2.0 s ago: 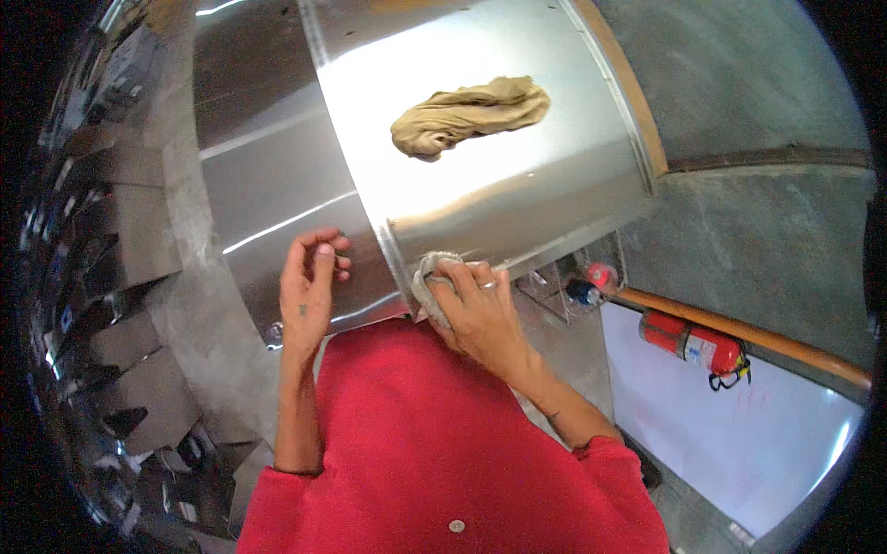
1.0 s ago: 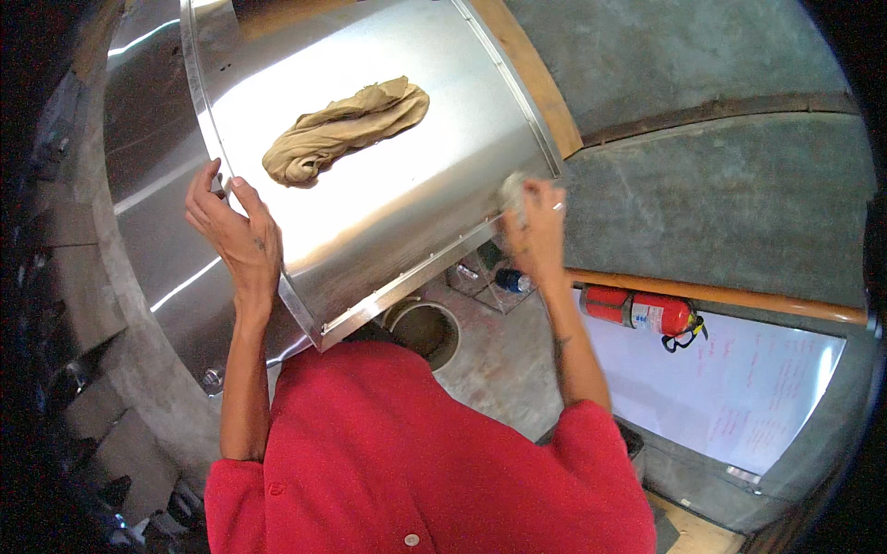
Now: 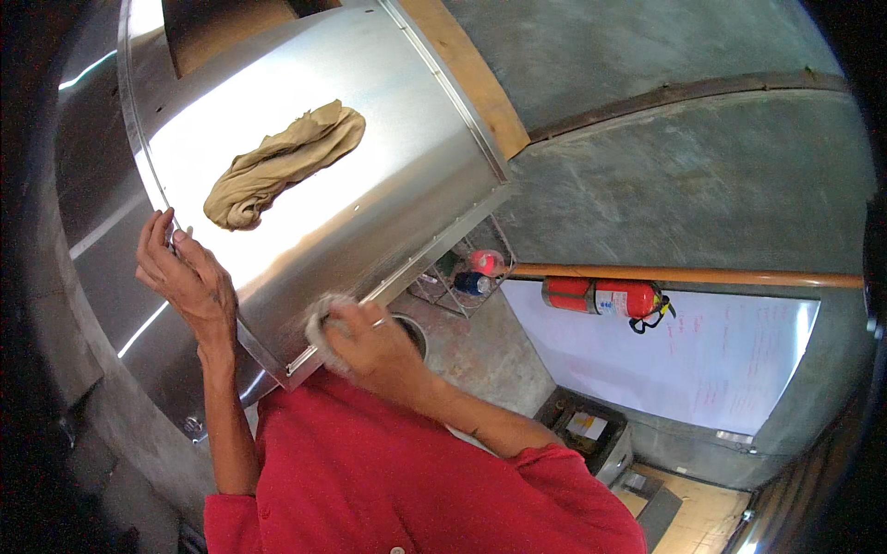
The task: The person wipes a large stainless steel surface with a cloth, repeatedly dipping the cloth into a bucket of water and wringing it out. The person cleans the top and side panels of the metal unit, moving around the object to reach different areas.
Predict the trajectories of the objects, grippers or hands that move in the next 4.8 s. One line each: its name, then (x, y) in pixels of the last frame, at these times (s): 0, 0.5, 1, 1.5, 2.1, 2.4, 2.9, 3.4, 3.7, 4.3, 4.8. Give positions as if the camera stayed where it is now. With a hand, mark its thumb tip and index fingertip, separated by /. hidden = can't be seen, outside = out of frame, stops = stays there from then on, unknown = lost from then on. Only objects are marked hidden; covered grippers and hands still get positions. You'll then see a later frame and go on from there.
grey wiping cloth: (327, 321) (509, 181) (298, 347) (528, 195) (520, 176) (531, 202) (527, 190) (468, 310) (422, 380) (267, 489) (233, 479)
left hand: (182, 235)/(167, 212) (188, 233)/(176, 207) (191, 233)/(181, 205) (184, 232)/(176, 205) (181, 232)/(169, 206) (179, 231)/(167, 206) (176, 227)/(166, 204) (175, 233)/(166, 205) (107, 343)/(98, 317) (184, 438)/(183, 427) (206, 457)/(203, 424)
right hand: (348, 337)/(343, 317) (500, 198)/(510, 182) (305, 378)/(303, 350) (516, 193)/(529, 186) (508, 186)/(514, 178) (527, 194)/(528, 195) (520, 184)/(514, 189) (496, 295)/(482, 282) (450, 393)/(445, 368) (281, 488)/(279, 479) (246, 483)/(242, 463)

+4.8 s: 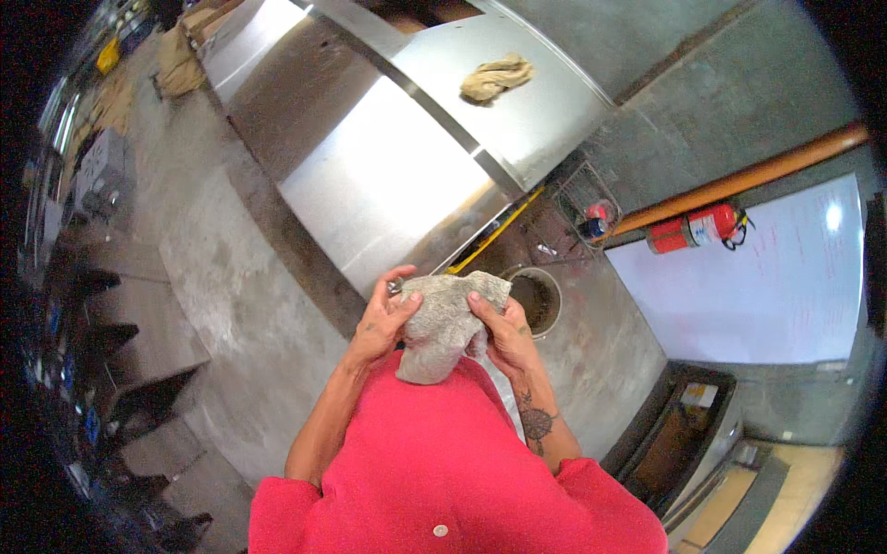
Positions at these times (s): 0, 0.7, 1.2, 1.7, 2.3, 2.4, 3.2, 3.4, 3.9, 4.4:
grey wiping cloth: (443, 319) (480, 219) (495, 190) (491, 197) (472, 191) (475, 186) (530, 226) (499, 206) (418, 106) (424, 116)
left hand: (418, 295)/(416, 272) (393, 247)/(404, 250) (302, 231)/(306, 229) (337, 217)/(338, 215) (312, 220)/(316, 219) (301, 225)/(306, 225) (268, 223)/(275, 223) (261, 235)/(266, 233) (245, 229)/(250, 226) (230, 189)/(236, 186)
right hand: (472, 299)/(464, 289) (499, 198)/(496, 201) (492, 178)/(494, 180) (493, 193)/(493, 194) (457, 204)/(474, 191) (463, 203)/(481, 184) (513, 233)/(528, 228) (481, 205)/(503, 204) (408, 122)/(421, 107) (415, 129)/(422, 110)

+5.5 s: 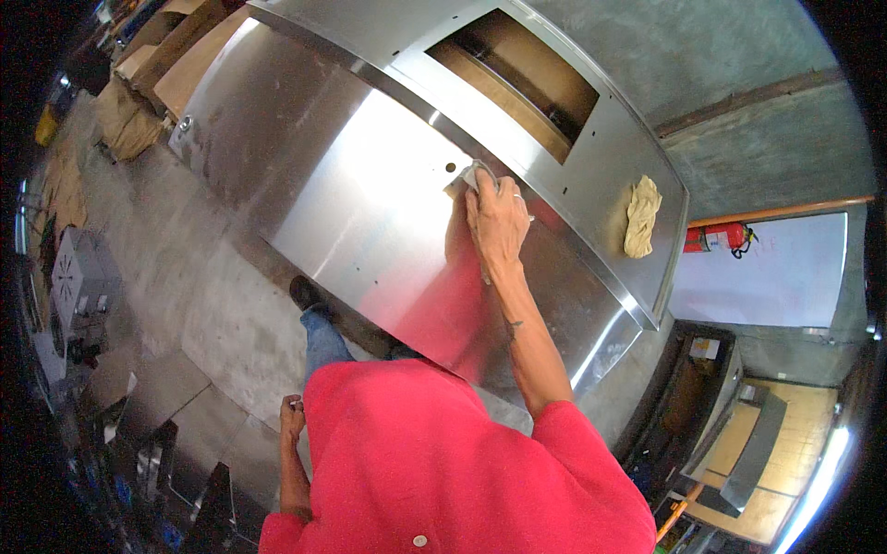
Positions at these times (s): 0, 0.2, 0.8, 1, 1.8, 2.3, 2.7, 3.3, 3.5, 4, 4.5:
grey wiping cloth: (477, 176) (467, 167) (494, 198) (457, 241) (353, 138) (351, 183) (357, 86) (364, 87) (380, 98) (315, 79) (278, 30)
left hand: (298, 398)/(297, 395) (276, 381)/(276, 381) (208, 297)/(212, 293) (224, 314)/(227, 310) (211, 311)/(215, 306) (187, 260)/(191, 260) (186, 241)/(190, 242) (183, 283)/(186, 284) (176, 254)/(181, 255) (182, 262)/(187, 262) (180, 290)/(185, 292)
right hand: (476, 196)/(486, 176) (469, 183)/(480, 166) (500, 201)/(506, 183) (487, 195)/(492, 205) (376, 117)/(407, 109) (340, 170)/(387, 164) (344, 94)/(368, 82) (355, 92)/(366, 79) (361, 94)/(375, 82) (295, 92)/(308, 74) (268, 41)/(274, 26)

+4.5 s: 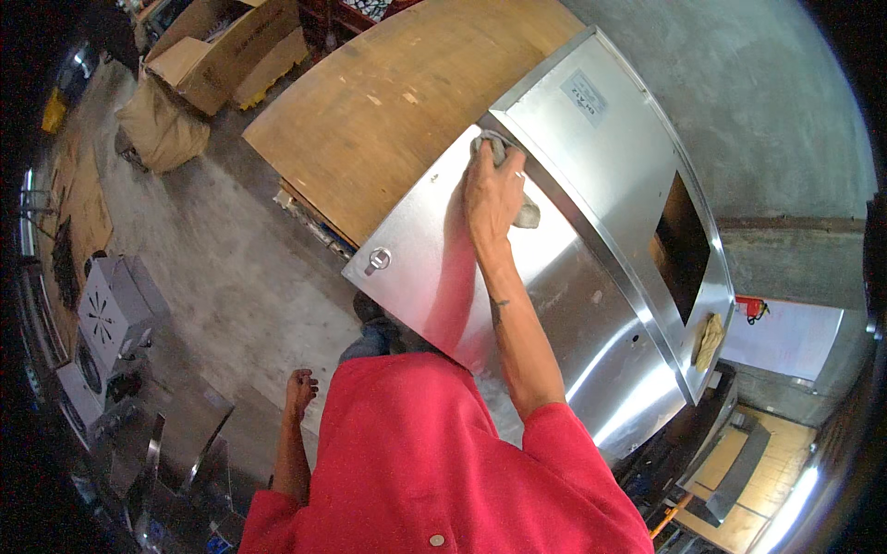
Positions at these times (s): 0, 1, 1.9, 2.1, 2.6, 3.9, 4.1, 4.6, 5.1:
grey wiping cloth: (496, 152) (301, 288) (432, 173) (490, 161) (516, 171) (266, 303) (277, 288) (283, 314) (302, 303)
left hand: (308, 371)/(311, 370) (297, 306)/(325, 279) (411, 111)/(410, 114) (463, 121)/(462, 119) (485, 131)/(488, 122) (237, 326)/(232, 318) (244, 332)/(239, 323) (251, 355)/(246, 347) (269, 347)/(264, 339)
right hand: (480, 162)/(487, 142) (337, 312)/(333, 288) (581, 133)/(596, 138) (577, 134)/(594, 138) (573, 133)/(593, 133) (546, 279)/(561, 264) (568, 304)/(580, 289) (556, 308)/(568, 291) (575, 328)/(585, 312)

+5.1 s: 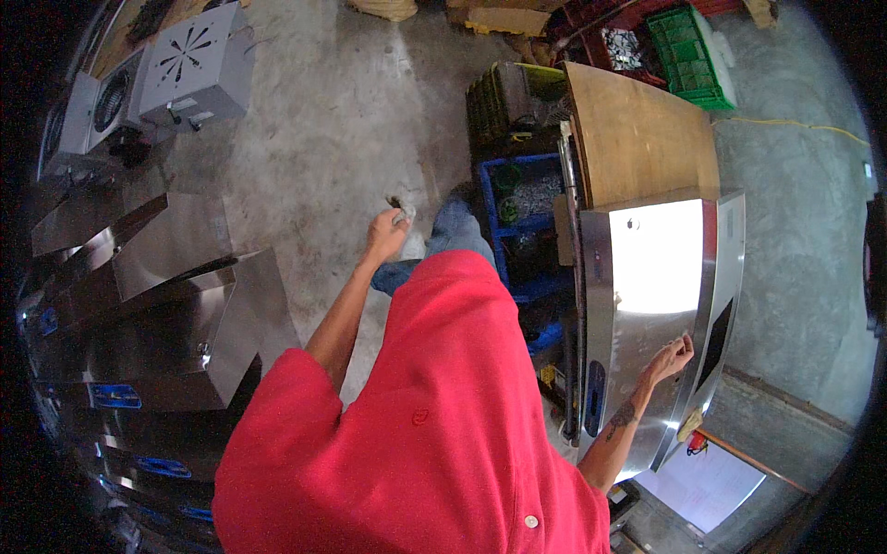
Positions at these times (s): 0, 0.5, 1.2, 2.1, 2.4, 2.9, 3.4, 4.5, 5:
grey wiping cloth: (401, 212) (378, 209) (462, 273) (449, 483) (529, 475) (604, 423) (604, 423) (584, 427) (600, 437)
left hand: (405, 219)/(398, 209) (384, 205)/(375, 200) (485, 298)/(502, 286) (531, 466)/(527, 463) (565, 490)/(560, 484) (601, 493)/(597, 488) (583, 452)/(585, 446) (576, 435)/(578, 426) (646, 443)/(653, 443)
right hand: (682, 336)/(684, 333) (676, 321)/(679, 316) (518, 350)/(504, 339) (493, 516)/(483, 514) (563, 508)/(556, 507) (595, 486)/(592, 482) (570, 455)/(572, 451) (567, 419)/(566, 415) (590, 431)/(587, 427)

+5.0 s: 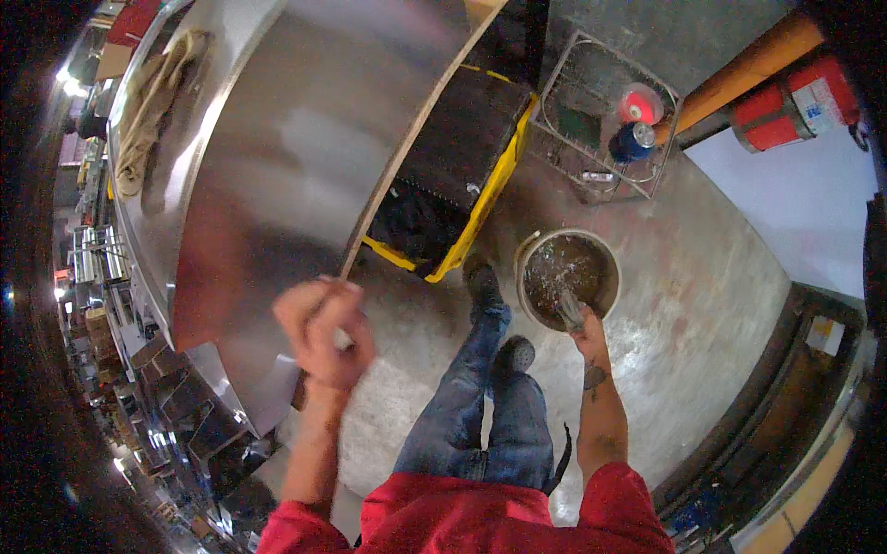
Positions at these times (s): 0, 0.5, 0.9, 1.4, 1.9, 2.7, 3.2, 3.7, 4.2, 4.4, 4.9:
grey wiping cloth: (570, 310) (566, 304) (583, 300) (597, 307) (634, 301) (386, 112) (302, 92) (212, 82) outside outside hidden
large stainless steel hood unit: (194, 180) (176, 177) (180, 155) stops
left hand: (353, 304)/(361, 292) (267, 220)/(267, 202) (226, 224)/(227, 205) (373, 484)/(372, 479) (400, 488)/(404, 487) (234, 389)/(240, 381) (111, 221)/(113, 207) (136, 200)/(126, 206) (134, 203)/(127, 206) (134, 200)/(127, 201) (134, 209)/(128, 210)
right hand: (582, 304)/(576, 300) (577, 302)/(573, 298) (569, 312)/(573, 296) (602, 278)/(605, 275) (627, 276)/(625, 278) (363, 106)/(379, 80) (241, 68)/(271, 33) (229, 100)/(260, 62) outside outside (304, 207)/(316, 159)

